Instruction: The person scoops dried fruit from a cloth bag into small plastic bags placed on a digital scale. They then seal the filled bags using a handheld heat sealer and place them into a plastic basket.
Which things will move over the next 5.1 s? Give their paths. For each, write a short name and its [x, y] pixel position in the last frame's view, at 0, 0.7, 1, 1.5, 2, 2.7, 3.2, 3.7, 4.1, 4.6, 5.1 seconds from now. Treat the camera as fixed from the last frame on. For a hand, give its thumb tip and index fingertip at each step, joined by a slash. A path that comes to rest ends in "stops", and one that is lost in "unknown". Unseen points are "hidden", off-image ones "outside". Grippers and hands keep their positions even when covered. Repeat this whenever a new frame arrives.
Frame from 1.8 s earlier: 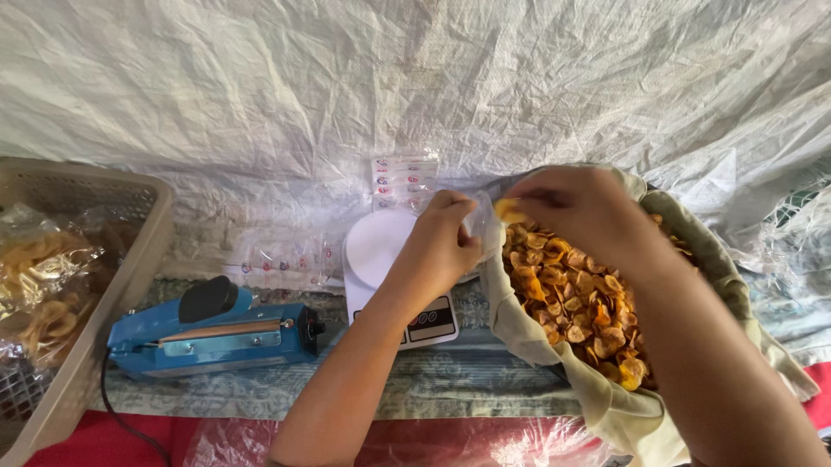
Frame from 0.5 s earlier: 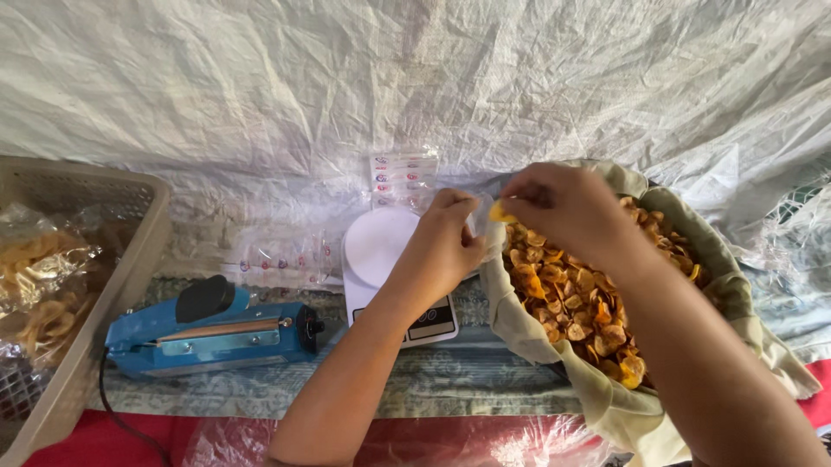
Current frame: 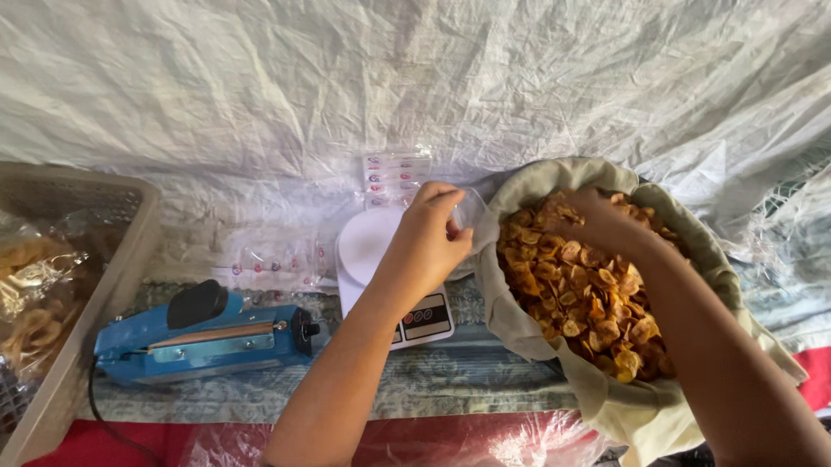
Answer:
small clear plastic bag: [473, 226] [478, 228] [481, 223] [483, 225] [482, 229] [483, 229] [484, 228] [485, 226] [483, 222] [485, 223] [505, 243]
left hand: [471, 233]/[464, 193] [471, 235]/[467, 195] [475, 231]/[469, 190] [477, 235]/[471, 192] [480, 238]/[475, 197] [481, 243]/[471, 200] [482, 239]/[474, 198] [480, 235]/[473, 192] [477, 232]/[472, 190] [477, 233]/[472, 192] [496, 253]/[494, 216]
right hand: [544, 227]/[555, 192] [617, 218]/[618, 227] [617, 245]/[611, 241] [604, 225]/[597, 219] [617, 242]/[614, 238] [557, 197]/[552, 191] [600, 249]/[599, 234] [630, 273]/[657, 250] [622, 217]/[622, 199] [593, 267]/[596, 238] [600, 244]/[591, 230]

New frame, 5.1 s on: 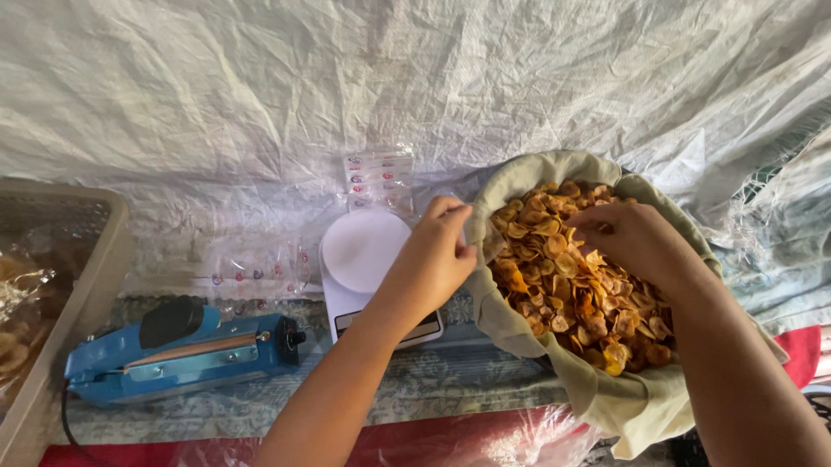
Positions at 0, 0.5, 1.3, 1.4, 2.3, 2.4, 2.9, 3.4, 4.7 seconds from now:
small clear plastic bag: [482, 239] [484, 238] [494, 239] [497, 239] [455, 237] [457, 239] [449, 234] [465, 234] [479, 236]
yellow dried fruit chip: hidden [566, 247] [501, 218] [502, 220] [456, 224] [451, 225] [448, 236] [462, 237] [466, 231]
left hand: [473, 250]/[470, 212] [475, 249]/[473, 210] [494, 251]/[496, 227] [491, 252]/[496, 230] [453, 239]/[460, 197] [453, 236]/[455, 196] [442, 228]/[442, 189] [460, 234]/[460, 194] [469, 240]/[467, 202]
right hand: [578, 235]/[570, 222] [567, 252]/[570, 246] [506, 222]/[501, 202] [507, 223]/[502, 202] [464, 214]/[456, 198] [465, 206]/[459, 190] [586, 172]/[585, 176] [601, 250]/[601, 242] [599, 247]/[600, 233]

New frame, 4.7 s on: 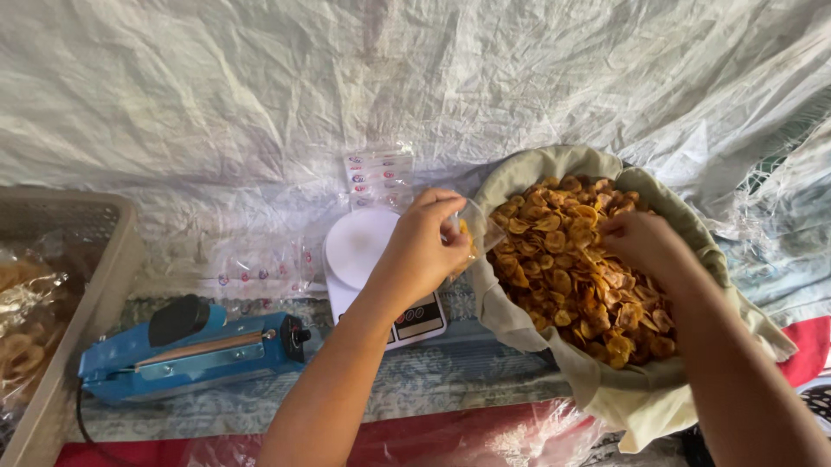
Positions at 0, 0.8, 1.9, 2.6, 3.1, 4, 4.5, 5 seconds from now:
yellow dried fruit chip: hidden hidden hidden hidden [597, 198] [577, 199] [586, 198] [534, 198]
right hand: [600, 243]/[601, 229] [522, 193]/[520, 187] [617, 208]/[624, 201] [581, 200]/[587, 200] [618, 193]/[601, 188] [598, 188]/[583, 193] [589, 204]/[580, 208] [550, 201]/[545, 185]

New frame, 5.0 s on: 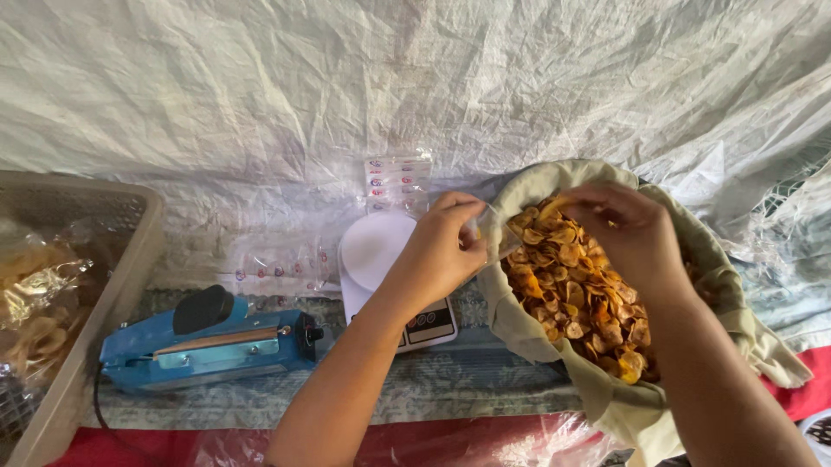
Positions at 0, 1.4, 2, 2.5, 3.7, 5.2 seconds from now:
small clear plastic bag: [493, 235] [483, 235] [482, 243] [487, 244] [490, 234] [468, 231]
yellow dried fruit chip: [552, 209] [476, 240] hidden hidden hidden hidden
left hand: [481, 246]/[482, 206] [474, 244]/[475, 201] [476, 250]/[479, 207] [485, 252]/[495, 224] [492, 230]/[501, 199] [467, 230]/[467, 188]
right hand: [568, 212]/[563, 196] [576, 257]/[564, 241] [516, 234]/[507, 219] [513, 236]/[495, 222] [503, 223]/[503, 203] [551, 200]/[550, 201]

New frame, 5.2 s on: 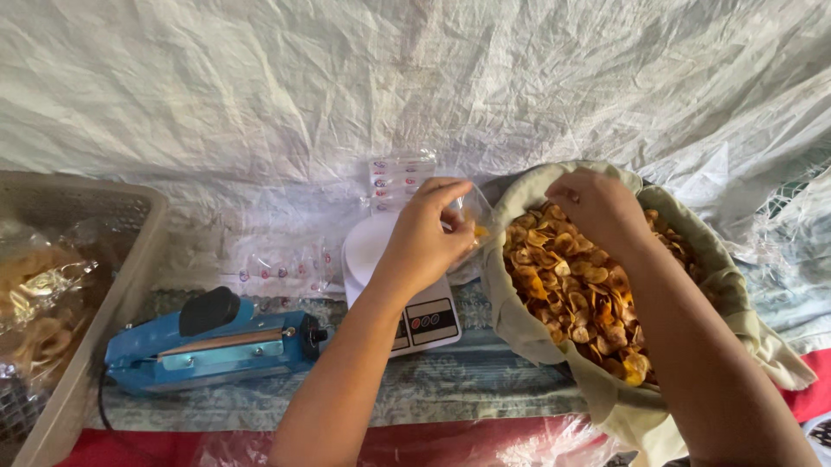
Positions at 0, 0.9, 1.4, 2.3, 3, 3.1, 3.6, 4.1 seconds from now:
left hand: [471, 226]/[472, 184] [477, 232]/[478, 189] [474, 240]/[478, 196] [459, 223]/[453, 181] stops
right hand: [554, 197]/[553, 198] [563, 267]/[567, 257] [497, 218]/[497, 206] [555, 276]/[543, 259] [576, 284]/[558, 261] [590, 257]/[578, 239] [603, 262]/[636, 218] [538, 210]/[535, 202]

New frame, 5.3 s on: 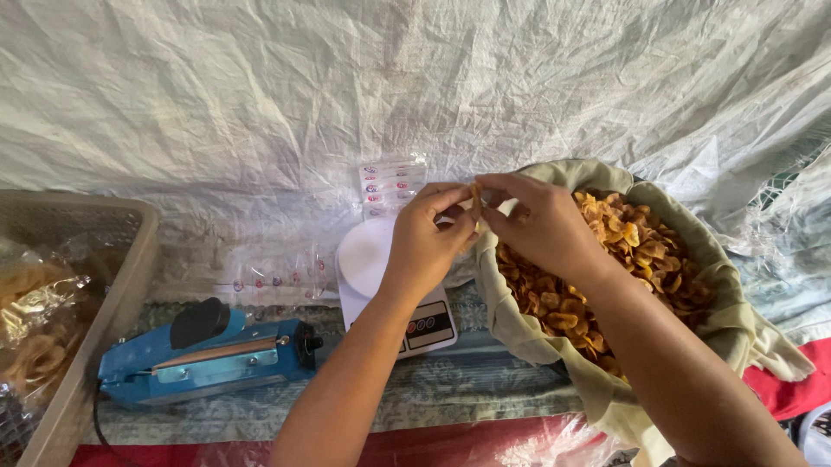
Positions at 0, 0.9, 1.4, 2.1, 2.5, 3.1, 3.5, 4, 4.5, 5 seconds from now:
left hand: [477, 212]/[479, 193] [467, 207]/[470, 200] [465, 219]/[469, 183] [464, 232]/[461, 190] [455, 231]/[450, 185] [455, 234]/[449, 184] [458, 234]/[457, 187] [469, 247]/[466, 197] [469, 242]/[472, 192] [453, 239]/[456, 186]
right hand: [487, 212]/[477, 176] [500, 199]/[487, 181] [495, 192]/[488, 175] [545, 191]/[540, 185] [590, 271]/[591, 259] [601, 263]/[612, 262] [576, 234]/[571, 220] [490, 233]/[473, 220] [499, 244]/[472, 225] [586, 296]/[578, 265]

